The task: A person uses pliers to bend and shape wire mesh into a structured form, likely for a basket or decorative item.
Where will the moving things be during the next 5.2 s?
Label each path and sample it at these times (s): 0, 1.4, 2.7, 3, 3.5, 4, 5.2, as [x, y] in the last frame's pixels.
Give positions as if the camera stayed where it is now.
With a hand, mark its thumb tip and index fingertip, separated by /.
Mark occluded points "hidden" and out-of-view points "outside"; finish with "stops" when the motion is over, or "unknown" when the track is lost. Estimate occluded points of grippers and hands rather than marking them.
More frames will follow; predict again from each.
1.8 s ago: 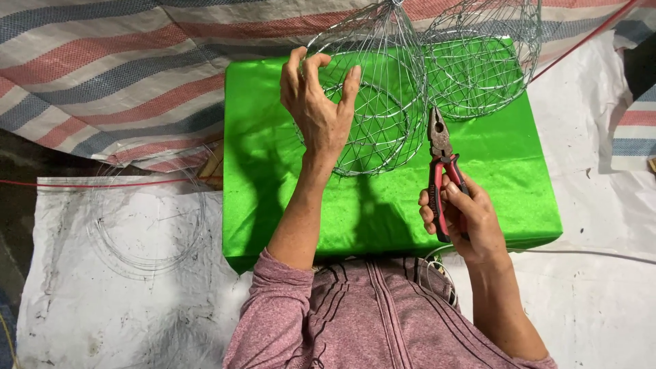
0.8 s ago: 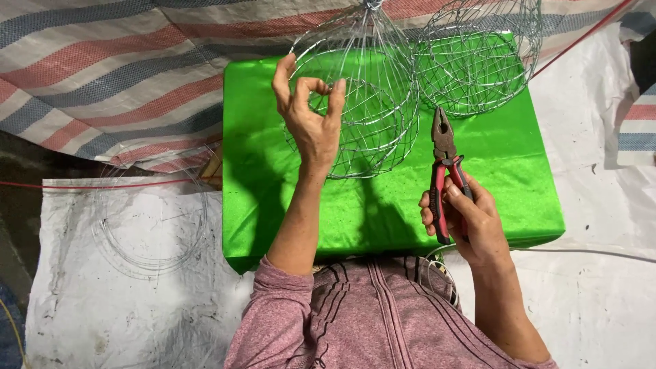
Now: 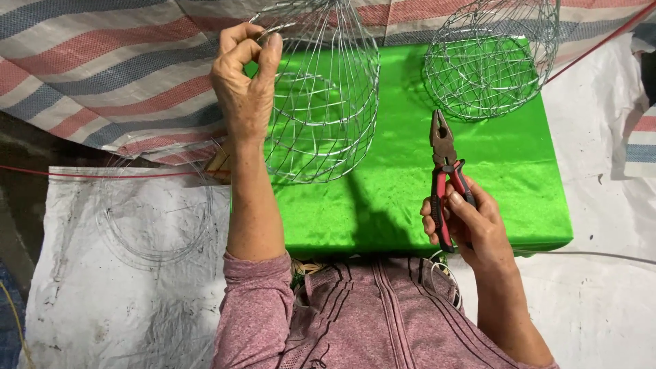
red and black pliers: [447, 169] [410, 163] [405, 159] [401, 154] [405, 154] [395, 154] [395, 155]
conical wire basket: [315, 92] [368, 75] stops
left hand: [279, 42]/[271, 69] [368, 114]/[360, 106] [384, 119]/[362, 126] [387, 120]/[361, 126] [385, 119]/[362, 126] [374, 117]/[361, 124] [375, 122]/[364, 126]
right hand: [452, 195]/[441, 185] [427, 184]/[416, 184] [421, 179]/[409, 178] [416, 173]/[406, 173] [425, 175]/[411, 176] [415, 173]/[403, 175] [408, 174]/[397, 172]

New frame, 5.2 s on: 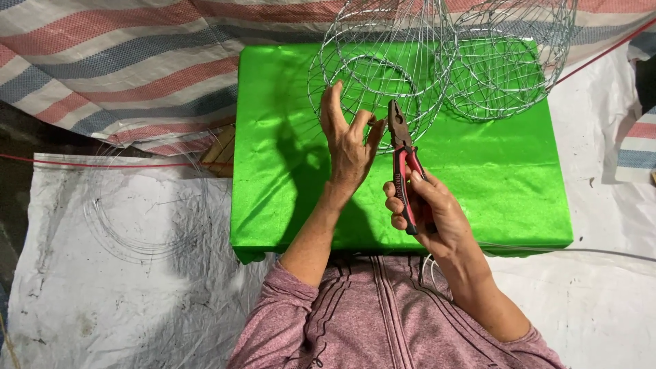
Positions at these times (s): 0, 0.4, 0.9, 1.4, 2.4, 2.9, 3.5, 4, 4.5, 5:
red and black pliers: [404, 154] [405, 153] [432, 163] [434, 169] [411, 172] [399, 163] [403, 158] [399, 160] stops
left hand: [384, 119]/[371, 122] [383, 117]/[370, 123] [370, 91]/[355, 87] [369, 73]/[367, 74] [345, 89]/[338, 86] [367, 124]/[362, 117] [373, 119]/[363, 124] stops
right hand: [418, 174]/[405, 171] [422, 171]/[408, 173] [436, 186]/[423, 179] [436, 193]/[426, 185] [419, 197]/[406, 188] [417, 182]/[405, 183] [416, 179]/[406, 179] [413, 181]/[403, 182] [417, 176]/[401, 178] [420, 180]/[405, 182]

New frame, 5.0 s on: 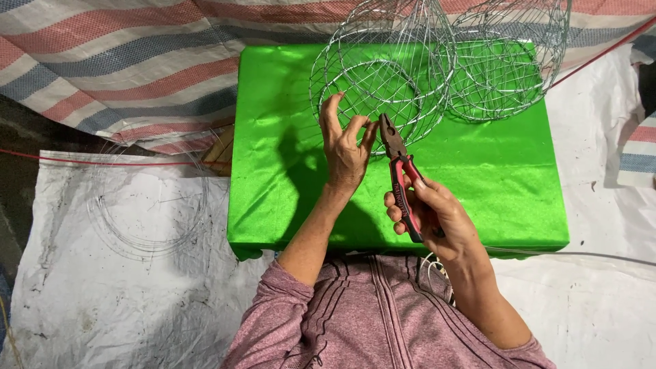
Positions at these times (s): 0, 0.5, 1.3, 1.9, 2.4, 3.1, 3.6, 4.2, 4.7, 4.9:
red and black pliers: [399, 162] [390, 157] [392, 160] [411, 167] [419, 169] [421, 170] [423, 161] [413, 158] [413, 145] [416, 143]
conical wire basket: [384, 71] [383, 72] [385, 71] [386, 74] [386, 75] [387, 90] stops
left hand: [378, 119]/[366, 125] [372, 119]/[368, 125] [368, 116]/[368, 118] [369, 69]/[360, 66] [378, 56]/[368, 75] [373, 62]/[362, 83] [384, 91]/[366, 81] [396, 106]/[370, 75] [395, 112]/[371, 76] [393, 111]/[370, 76]
right hand: [421, 181]/[406, 183] [416, 176]/[398, 177] [411, 182]/[399, 183] [420, 193]/[408, 183] [426, 194]/[415, 184] [429, 197]/[415, 187] [429, 193]/[419, 185] [430, 186]/[417, 183] [436, 169]/[418, 169] [438, 166]/[421, 166]

